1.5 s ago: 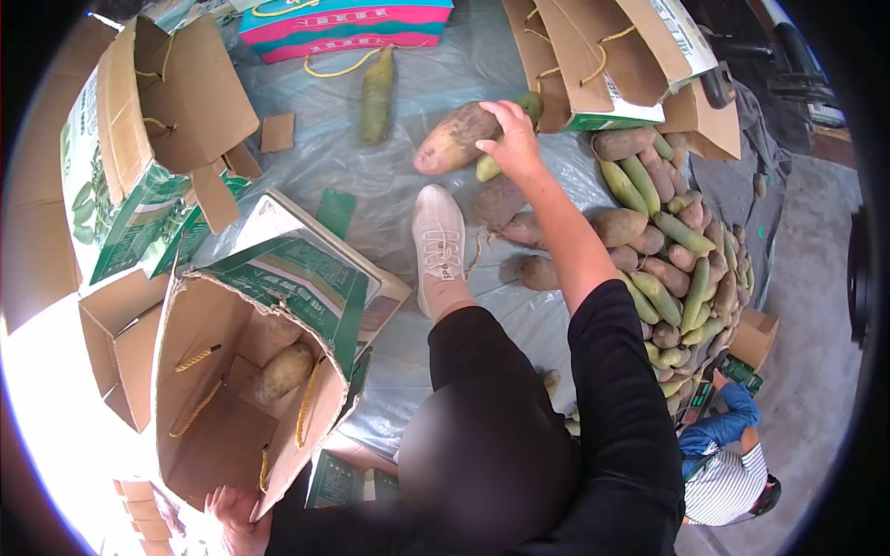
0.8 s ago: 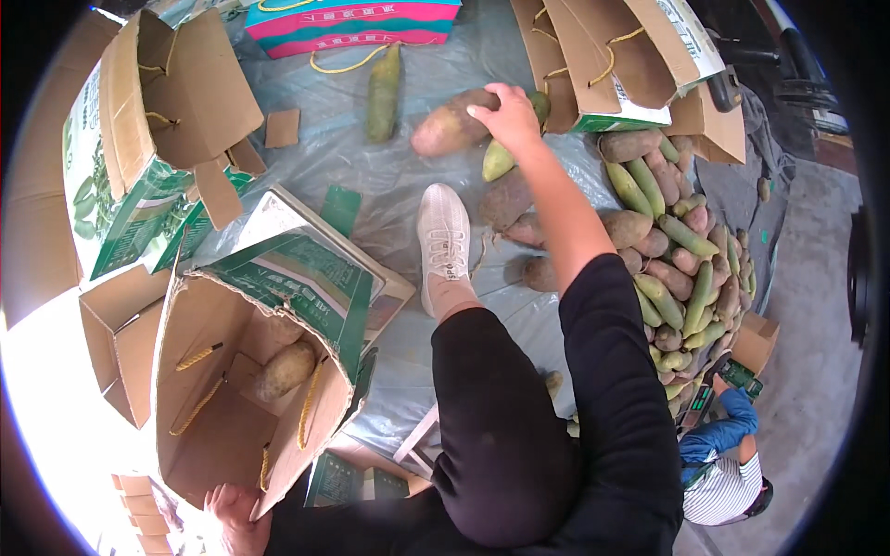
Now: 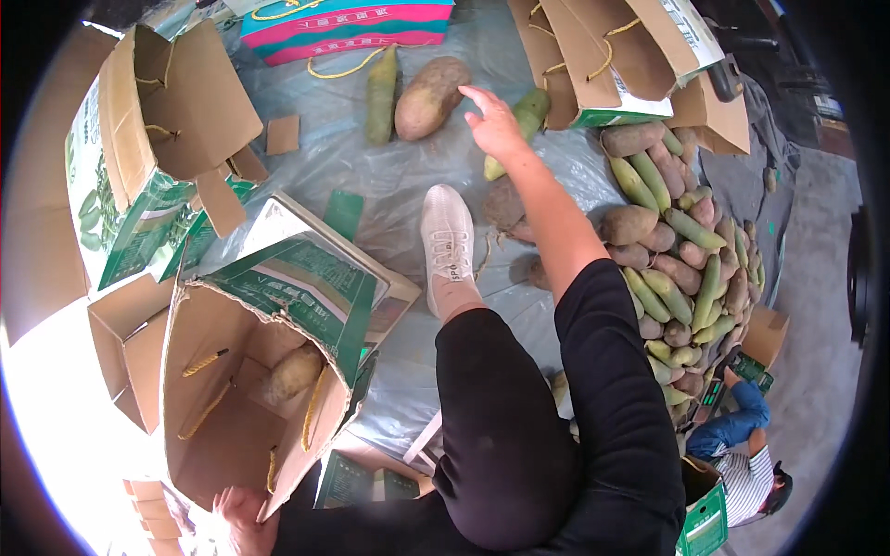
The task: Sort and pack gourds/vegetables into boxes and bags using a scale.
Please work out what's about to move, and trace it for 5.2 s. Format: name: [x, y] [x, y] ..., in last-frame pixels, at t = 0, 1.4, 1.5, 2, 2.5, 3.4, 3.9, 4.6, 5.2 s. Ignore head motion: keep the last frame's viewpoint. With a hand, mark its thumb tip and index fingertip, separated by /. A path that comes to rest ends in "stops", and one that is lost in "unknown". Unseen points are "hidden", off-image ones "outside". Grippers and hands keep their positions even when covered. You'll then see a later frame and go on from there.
plump dark brown radish: [503, 203] [520, 187] [522, 190] [542, 208] [344, 192] [290, 289] stops
small brown radish: [534, 272] [534, 272] [534, 272] [534, 272] [534, 272] [534, 272] [553, 268] [532, 290] [558, 259]
open green cardboard box with yellow handles: [261, 375] [260, 365] [260, 367] [254, 365] [249, 384] [248, 388] [248, 372] [247, 364] [243, 372]
left hand: [278, 512]/[265, 507] [277, 510]/[261, 502] [277, 510]/[259, 502] [276, 507]/[263, 496] [274, 500]/[262, 499] [267, 493]/[251, 496] [267, 494]/[251, 493] stops
right hand: [467, 114]/[461, 89] [507, 216]/[487, 195] [514, 216]/[495, 191] [563, 236]/[592, 194] outside [610, 281]/[614, 260] [573, 292]/[582, 269] [556, 300]/[551, 277] [556, 295]/[574, 258]

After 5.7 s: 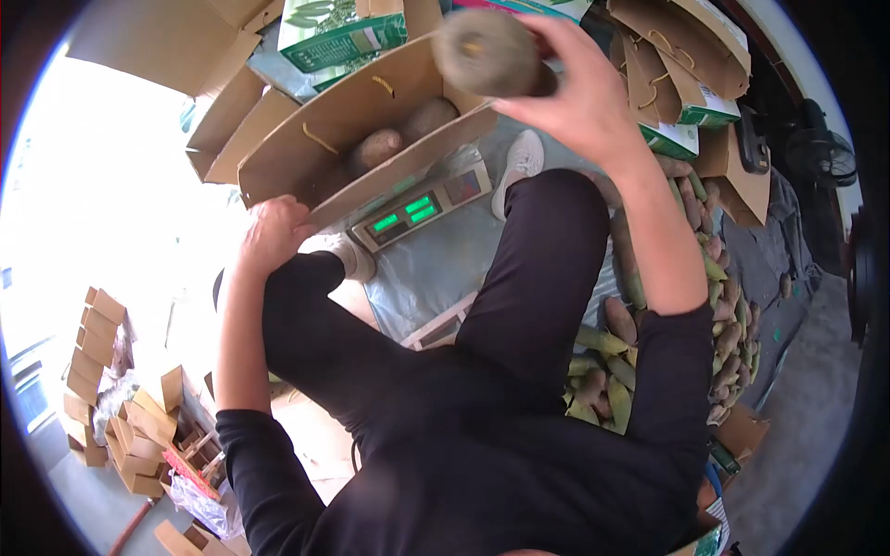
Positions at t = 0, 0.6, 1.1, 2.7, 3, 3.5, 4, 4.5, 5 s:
small brown radish: [487, 53] [339, 180] stops
long green radish: hidden hidden [558, 231] [582, 185] [565, 51] [391, 124] stops
long reddish-brown radish: [601, 184] [601, 184] [594, 153] [605, 158] stops
left hand: [310, 229]/[298, 227] [306, 230]/[295, 228] [295, 237]/[280, 232] [309, 231]/[297, 228] [309, 232]/[298, 230] [304, 229]/[297, 224] [305, 236]/[298, 224] [306, 234]/[299, 226] [295, 229]/[290, 218]
right hand: [506, 94]/[515, 18] [547, 95]/[555, 69] [552, 281]/[557, 277] [570, 235]/[581, 221] [569, 117]/[587, 75] [454, 81]/[449, 39] [496, 107]/[495, 83] [502, 102]/[503, 81] [598, 156]/[599, 140]

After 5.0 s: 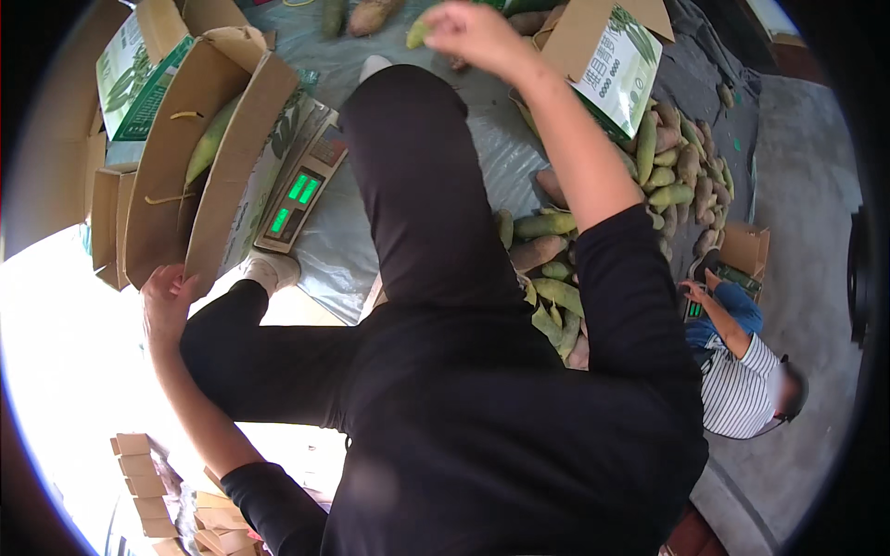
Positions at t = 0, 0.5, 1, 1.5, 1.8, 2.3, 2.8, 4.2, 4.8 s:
tapered green radish: hidden [504, 247] [491, 224] [467, 49] [222, 29] [202, 160] stops
left hand: [192, 281]/[185, 274] [197, 281]/[189, 277] [198, 284]/[187, 287] [202, 278]/[193, 280] [202, 278]/[194, 278] [200, 279]/[192, 281] [202, 276]/[194, 276] [176, 269]/[175, 271] [165, 275]/[160, 273]
right hand: [431, 39]/[427, 24] [502, 226]/[507, 204] [489, 226]/[486, 216] [503, 63]/[518, 24] outside [427, 102]/[423, 85] [474, 153]/[472, 142] [503, 215]/[505, 205] [581, 100]/[572, 101]

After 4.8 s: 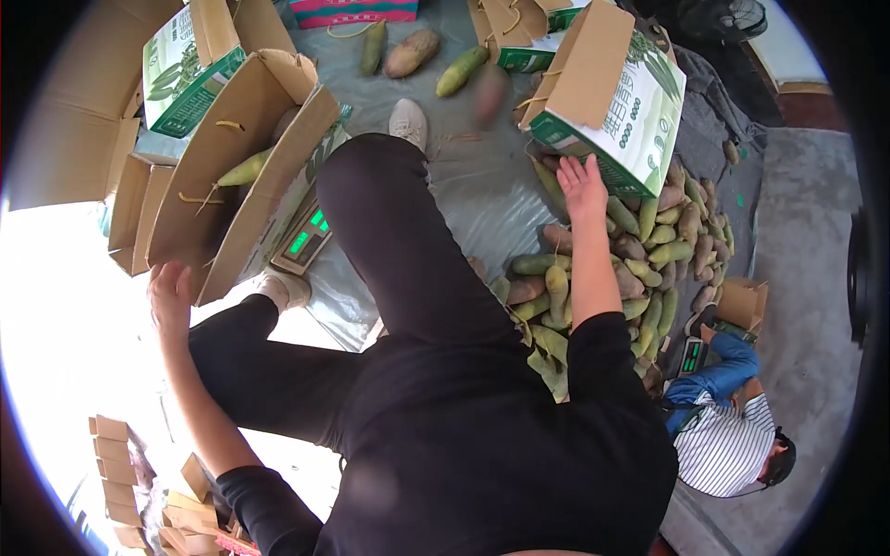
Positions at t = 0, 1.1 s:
left hand: [184, 271]/[178, 268] [169, 275]/[142, 266]
right hand: [588, 157]/[580, 157] [470, 52]/[464, 45]

